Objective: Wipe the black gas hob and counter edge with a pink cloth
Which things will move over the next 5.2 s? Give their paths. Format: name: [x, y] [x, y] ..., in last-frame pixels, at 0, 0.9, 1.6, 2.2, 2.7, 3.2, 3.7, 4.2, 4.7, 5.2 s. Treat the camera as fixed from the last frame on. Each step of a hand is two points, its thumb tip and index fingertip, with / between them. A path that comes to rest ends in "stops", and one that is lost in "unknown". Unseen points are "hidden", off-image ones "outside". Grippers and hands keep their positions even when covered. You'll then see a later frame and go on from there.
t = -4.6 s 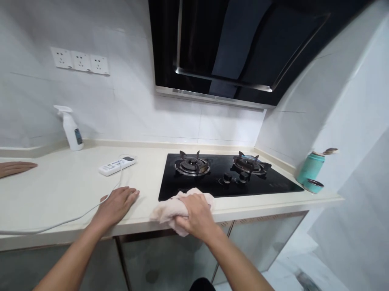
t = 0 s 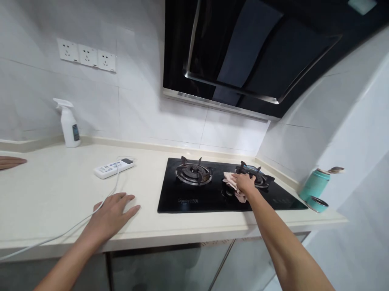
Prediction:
pink cloth: [235, 186] [242, 200] [303, 207] [265, 203] [251, 191] [220, 181] [201, 201] [183, 207] [287, 218] [294, 224]
right hand: [233, 179]/[232, 177] [245, 203]/[241, 196] [306, 205]/[299, 197] [260, 192]/[258, 189] [240, 180]/[243, 183] [221, 183]/[217, 180] [196, 208]/[193, 202] [165, 225]/[169, 204] [276, 214]/[283, 215] [292, 208]/[297, 205]

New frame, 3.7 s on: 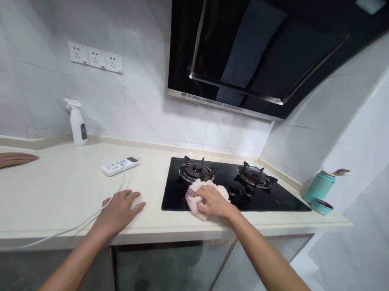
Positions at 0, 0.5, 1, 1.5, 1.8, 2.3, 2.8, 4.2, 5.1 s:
pink cloth: [204, 199] [186, 204] [290, 218] [297, 225] [291, 224] [218, 225] [153, 227] [308, 215] hidden
left hand: [141, 203]/[139, 196] [141, 201]/[139, 195] [141, 201]/[138, 195] [141, 201]/[139, 195] [143, 202]/[140, 197] [141, 200]/[143, 198] [136, 193]/[138, 193] [138, 197]/[138, 196] [139, 200]/[138, 197]
right hand: [199, 206]/[196, 200] [169, 222]/[173, 201] [278, 214]/[286, 216] [295, 208]/[300, 206] [282, 211]/[287, 209] [203, 219]/[211, 209] [121, 252]/[134, 220] [316, 207]/[305, 204] unknown

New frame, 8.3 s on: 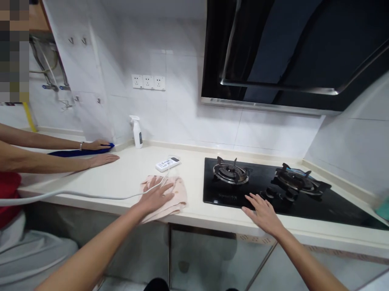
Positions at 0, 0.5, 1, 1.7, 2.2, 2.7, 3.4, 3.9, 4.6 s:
pink cloth: [165, 197] [156, 207] [209, 216] [143, 205] [162, 207] [228, 217] [157, 206] [185, 211] [223, 197]
left hand: [174, 194]/[173, 184] [157, 218]/[161, 203] [213, 233]/[218, 213] [142, 215]/[146, 200] [164, 218]/[167, 203] [230, 230]/[238, 216] [161, 214]/[160, 196] [179, 218]/[191, 210] [223, 212]/[225, 194]
right hand: [244, 208]/[245, 197] [243, 208]/[245, 197] [243, 208]/[246, 197] [244, 208]/[246, 197] [244, 206]/[245, 196] [246, 206]/[245, 195] [245, 205]/[245, 196] [245, 205]/[245, 196] [249, 201]/[245, 197]

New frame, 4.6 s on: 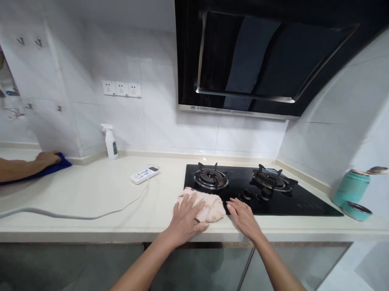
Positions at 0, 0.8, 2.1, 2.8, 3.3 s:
pink cloth: [202, 205] [175, 212] [286, 236] [226, 197] [165, 216]
left hand: [203, 223]/[204, 203] [129, 204]/[131, 202] [125, 198]/[126, 198] stops
right hand: [228, 206]/[225, 203] [165, 217]/[168, 203] [293, 250]/[292, 235] [222, 198]/[227, 192] [157, 228]/[167, 210]

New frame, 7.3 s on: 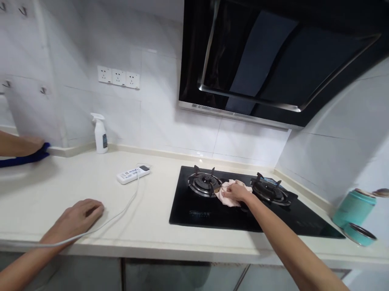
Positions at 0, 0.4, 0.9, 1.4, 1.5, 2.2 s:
pink cloth: [232, 193] [231, 195] [193, 225] [314, 270] outside [280, 221]
right hand: [222, 192]/[229, 197] [221, 191]/[228, 186] [192, 235]/[193, 215] [318, 271]/[314, 261] [332, 289]/[327, 280] [277, 216]/[276, 211]

